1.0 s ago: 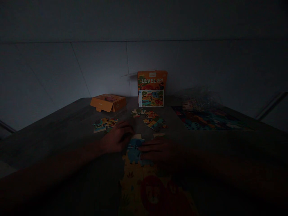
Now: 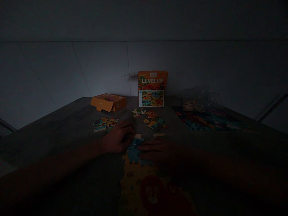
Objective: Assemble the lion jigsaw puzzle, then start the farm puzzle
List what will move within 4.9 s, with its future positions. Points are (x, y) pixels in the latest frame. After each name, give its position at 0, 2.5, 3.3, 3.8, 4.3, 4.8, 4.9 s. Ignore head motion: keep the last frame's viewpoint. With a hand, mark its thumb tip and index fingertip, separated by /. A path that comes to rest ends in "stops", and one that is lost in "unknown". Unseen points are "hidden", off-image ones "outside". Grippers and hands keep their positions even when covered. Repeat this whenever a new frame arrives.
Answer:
yellow and teal puzzle piece: (103, 121) (103, 121) (103, 121) (102, 115) (102, 110) (102, 105) (101, 105)
left hand: (132, 137)/(135, 136) (133, 143)/(142, 142) (140, 165)/(153, 145) (106, 126)/(109, 117) unknown

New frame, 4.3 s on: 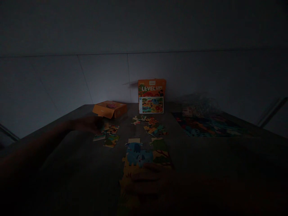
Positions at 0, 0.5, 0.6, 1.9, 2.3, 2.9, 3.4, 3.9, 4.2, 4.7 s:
yellow and teal puzzle piece: (104, 118) (104, 113) (103, 113) (124, 121) stops
blue, green and cream edge piece: (99, 136) (99, 136) (99, 136) (100, 136) (114, 131) (149, 153) (153, 141) (151, 141) (151, 142) (148, 143)
right hand: outside outside outside outside (148, 176)/(141, 172) (151, 150)/(146, 144) (156, 136)/(152, 135) (156, 147)/(146, 134) (156, 148)/(148, 135) (153, 153)/(147, 134)

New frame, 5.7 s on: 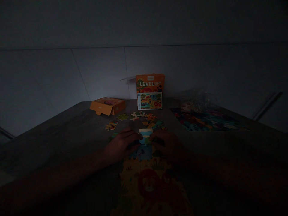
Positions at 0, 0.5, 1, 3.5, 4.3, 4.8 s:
left hand: (139, 144)/(142, 141) (139, 144)/(142, 141) (139, 144)/(143, 141) (136, 136)/(137, 139) (135, 145)/(144, 143) (136, 150)/(149, 144)
right hand: (154, 143)/(150, 142) (155, 144)/(149, 138) (155, 144)/(150, 142) (142, 188)/(129, 170) (154, 203)/(128, 180) (186, 205)/(143, 163)

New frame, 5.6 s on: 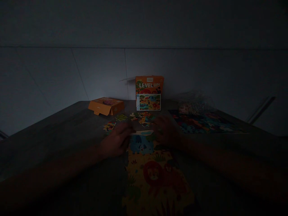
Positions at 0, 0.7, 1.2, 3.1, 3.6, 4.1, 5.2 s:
partly assembled lion puzzle: (155, 170) (156, 170) (156, 170) (162, 168) stops
blue elephant edge piece: (137, 137) (138, 137) (138, 137) (143, 135) stops
blue, green and cream edge piece: (146, 135) (148, 135) (148, 135) (151, 133) (151, 133) (151, 133) hidden
orange patterned puzzle piece: (108, 127) (108, 127) (108, 127) hidden hidden (123, 126) (129, 128)
left hand: (128, 138)/(136, 136) (128, 146)/(132, 151) (126, 176)/(143, 156) (115, 124)/(113, 123) (119, 127)/(119, 126) (120, 128)/(123, 126) (127, 128)/(127, 121)
right hand: (154, 130)/(150, 124) (156, 146)/(160, 144) (180, 180)/(164, 153) (154, 141)/(160, 144) (154, 135)/(159, 138) (154, 135)/(158, 139) (151, 137)/(148, 134)

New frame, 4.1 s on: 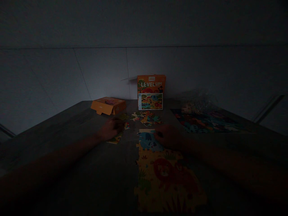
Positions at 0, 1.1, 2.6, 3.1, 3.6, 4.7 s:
orange patterned puzzle piece: (125, 125) (130, 127) (133, 142) (132, 146) stops
left hand: (122, 127)/(125, 126) (129, 127)/(128, 120) (134, 134)/(134, 133) (133, 140)/(136, 139) (131, 154)/(134, 145) (131, 154)/(135, 150)
right hand: (156, 135)/(161, 138) (153, 136)/(150, 134) (153, 140)/(142, 131) (152, 140)/(145, 138) stops

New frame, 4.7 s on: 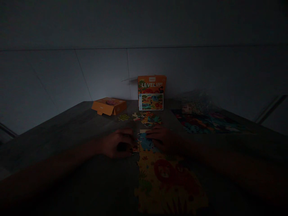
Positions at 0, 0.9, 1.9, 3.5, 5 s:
green and yellow puzzle piece: hidden hidden hidden (123, 130) (143, 137)
left hand: (131, 155)/(136, 151) (131, 156)/(137, 151) (131, 156)/(137, 151) (128, 134)/(126, 129) (139, 139)/(136, 137)
right hand: (153, 140)/(145, 139) (153, 140)/(145, 139) (153, 141)/(145, 140) (147, 152)/(140, 139) (150, 136)/(149, 133)

